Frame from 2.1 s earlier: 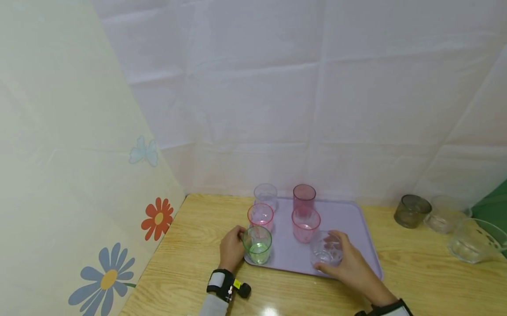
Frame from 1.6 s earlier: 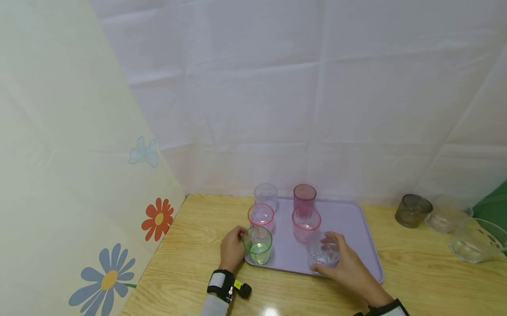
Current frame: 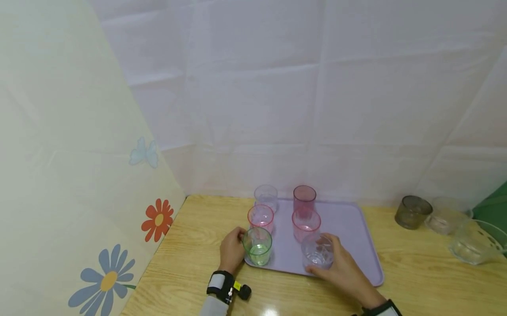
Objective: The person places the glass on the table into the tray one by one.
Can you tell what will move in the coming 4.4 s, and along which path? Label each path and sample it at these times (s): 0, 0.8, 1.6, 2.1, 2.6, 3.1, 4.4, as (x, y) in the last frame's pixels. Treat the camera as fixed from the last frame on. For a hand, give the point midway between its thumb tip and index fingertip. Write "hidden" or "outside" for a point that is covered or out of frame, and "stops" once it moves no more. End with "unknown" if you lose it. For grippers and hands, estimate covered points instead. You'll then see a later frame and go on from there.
clear textured glass: (318, 252) (313, 251) (311, 249) stops
right hand: (325, 253) (320, 251) stops

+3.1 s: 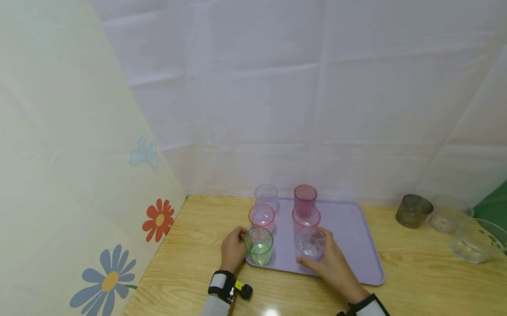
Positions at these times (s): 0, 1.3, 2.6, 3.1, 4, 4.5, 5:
right hand: (319, 245) (320, 248) (341, 248) (353, 246) (370, 241) (386, 236) (408, 231)

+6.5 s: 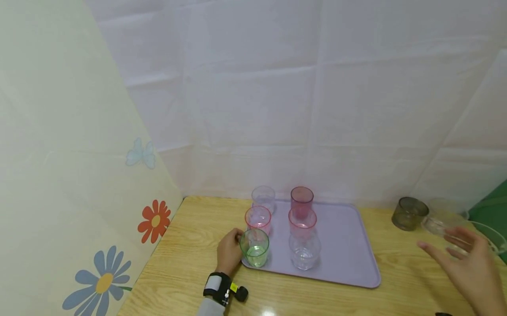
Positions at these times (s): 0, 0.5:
right hand: (451, 233) (477, 236)

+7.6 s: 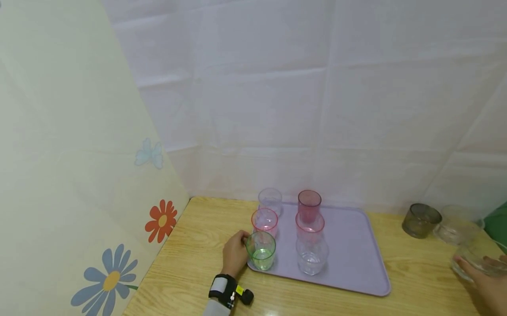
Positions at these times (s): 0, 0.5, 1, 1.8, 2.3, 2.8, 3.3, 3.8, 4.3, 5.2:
wide clear glass: (482, 259) (481, 259) (479, 258) (473, 255) (467, 254) (461, 251) (456, 247) (451, 245) (444, 241) (435, 236)
right hand: (500, 253) (499, 254) (498, 251) (491, 247) (482, 246) (475, 242) (468, 242) (462, 242) (457, 240) (447, 233)

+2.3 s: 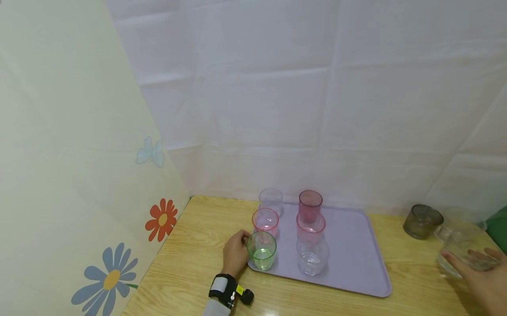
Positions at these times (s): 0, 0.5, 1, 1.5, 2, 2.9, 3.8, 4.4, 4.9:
wide clear glass: (469, 255) (462, 253) (458, 249) (453, 247) (446, 243) (436, 238) (426, 233) (417, 234) (407, 232)
right hand: (484, 248) (477, 243) (469, 243) (463, 244) (458, 242) (449, 235) (436, 231) (426, 229) (416, 228)

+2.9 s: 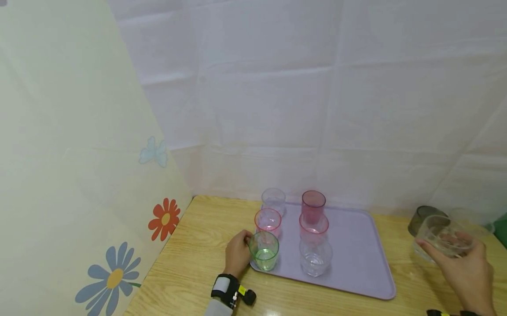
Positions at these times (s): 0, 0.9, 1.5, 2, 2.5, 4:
wide clear glass: (442, 240) (431, 235) (422, 235) (412, 234) (406, 232) (384, 231)
right hand: (455, 236) (442, 233) (432, 231) (421, 229) (415, 228) (391, 228)

